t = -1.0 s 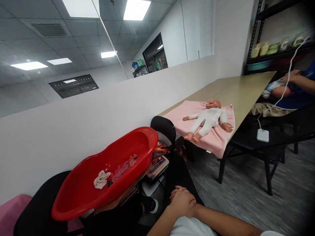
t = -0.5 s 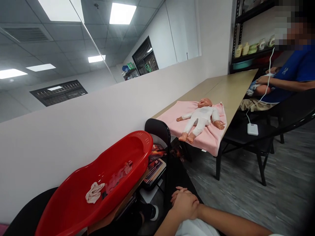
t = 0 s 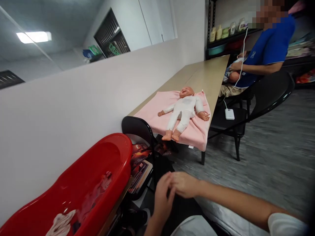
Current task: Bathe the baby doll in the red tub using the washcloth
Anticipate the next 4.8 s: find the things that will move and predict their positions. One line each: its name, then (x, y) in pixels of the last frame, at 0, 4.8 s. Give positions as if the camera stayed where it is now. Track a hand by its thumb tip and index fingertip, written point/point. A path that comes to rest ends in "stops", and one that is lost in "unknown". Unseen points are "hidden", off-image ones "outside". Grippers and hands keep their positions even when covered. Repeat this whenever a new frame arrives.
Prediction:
baby doll with white body: (184, 109) (98, 191)
left hand: (171, 187)/(173, 178) (83, 234)/(86, 223)
right hand: (172, 192)/(166, 192) (103, 162)/(102, 166)

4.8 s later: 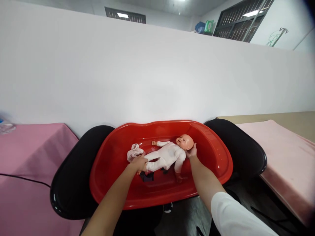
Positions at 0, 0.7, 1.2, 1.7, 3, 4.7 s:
pale pink washcloth: (134, 153) (134, 153) (134, 153) (137, 151) (181, 142) (183, 138)
right hand: (187, 138)/(179, 138) (190, 137)/(180, 140) (185, 136)/(183, 140) (193, 136)/(191, 130) (179, 143)/(177, 143) (182, 142)/(184, 143)

